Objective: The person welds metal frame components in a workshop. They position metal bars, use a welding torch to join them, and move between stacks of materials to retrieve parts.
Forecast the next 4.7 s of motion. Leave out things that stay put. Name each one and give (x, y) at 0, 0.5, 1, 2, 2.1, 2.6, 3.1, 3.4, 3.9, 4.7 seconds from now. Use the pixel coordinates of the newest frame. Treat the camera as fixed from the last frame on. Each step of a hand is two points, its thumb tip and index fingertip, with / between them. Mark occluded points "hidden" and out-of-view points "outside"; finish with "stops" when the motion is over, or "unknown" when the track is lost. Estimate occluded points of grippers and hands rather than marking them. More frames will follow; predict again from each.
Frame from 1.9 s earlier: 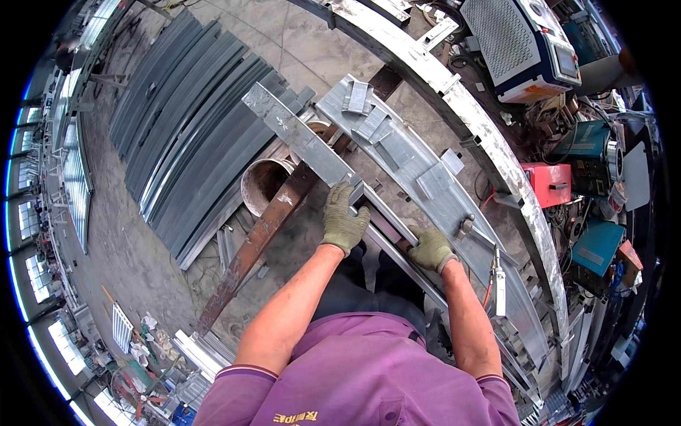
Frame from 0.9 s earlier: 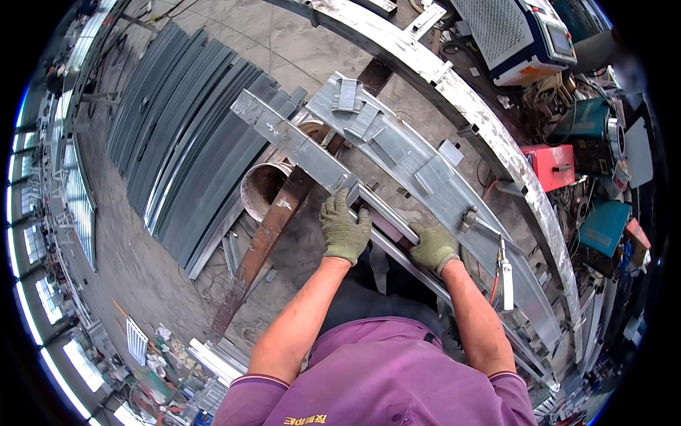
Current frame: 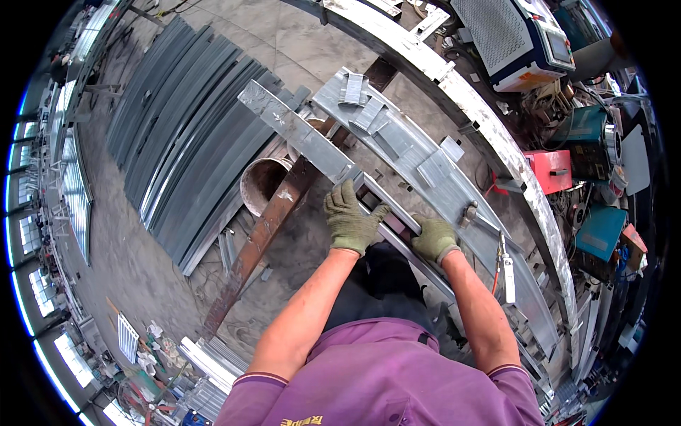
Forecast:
silver handheld welding torch: (509, 277) (506, 269) (495, 273) (406, 247) (406, 245) (405, 241) stops
left hand: (388, 208)/(347, 179) (377, 206)/(337, 176) (369, 204)/(330, 178) (384, 209)/(355, 181) (385, 209)/(356, 181) (384, 211)/(356, 182) (382, 208)/(357, 182) stops
right hand: (411, 235)/(410, 220) (499, 299)/(509, 287) (485, 287)/(491, 286) (379, 268)/(391, 253) (379, 267)/(390, 254) (378, 261)/(392, 248) (374, 261)/(389, 243) (373, 257)/(385, 242) (374, 257)/(385, 242) (373, 263)/(388, 245)

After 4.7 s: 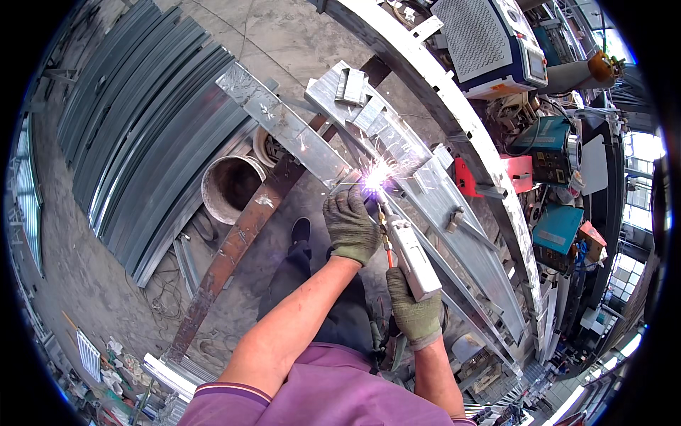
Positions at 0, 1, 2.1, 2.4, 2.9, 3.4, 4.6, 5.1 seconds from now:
silver handheld welding torch: (409, 251) (408, 258) (541, 188) (449, 201) (428, 199) stops
left hand: (377, 214)/(355, 186) (375, 212)/(354, 186) (372, 211)/(331, 205) (385, 217)/(356, 222) (390, 215)/(351, 221) stops
right hand: (389, 277)/(400, 257) (390, 284)/(400, 266) (549, 231)/(539, 199) (468, 230)/(464, 215) (449, 223)/(446, 209) stops

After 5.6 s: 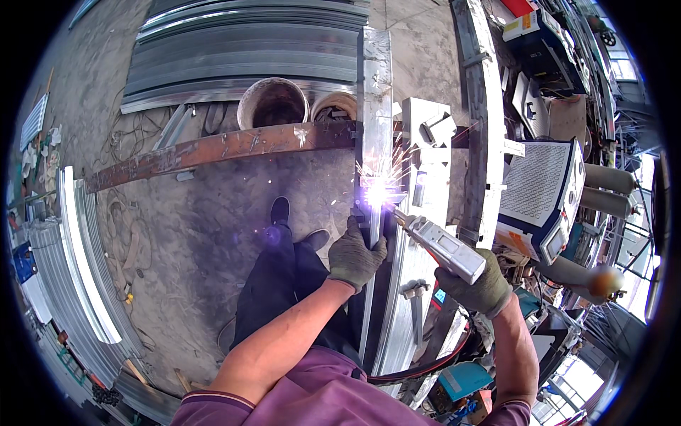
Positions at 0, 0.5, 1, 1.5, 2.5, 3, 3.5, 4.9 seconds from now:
silver handheld welding torch: (439, 245) (441, 246) (442, 249) (443, 251) (457, 270) (442, 278) (468, 263) (443, 241)
right hand: (440, 275)/(443, 262) (442, 277)/(444, 265) (443, 278)/(446, 265) (443, 280)/(445, 266) (441, 299)/(446, 274) (431, 305)/(434, 283) (456, 297)/(456, 273) (443, 271)/(441, 254)

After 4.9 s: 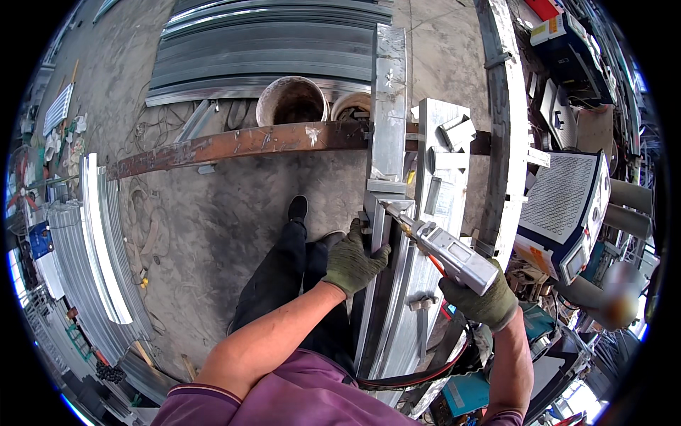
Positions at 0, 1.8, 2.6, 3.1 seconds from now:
silver handheld welding torch: (449, 253) (453, 264) (446, 277) (431, 296)
left hand: (384, 250)/(360, 221) (385, 248)/(357, 224) (390, 250)/(359, 221) (368, 279)/(362, 254)
right hand: (445, 286)/(446, 267) (448, 289)/(450, 281) (437, 307)/(446, 296) (420, 322)/(430, 313)

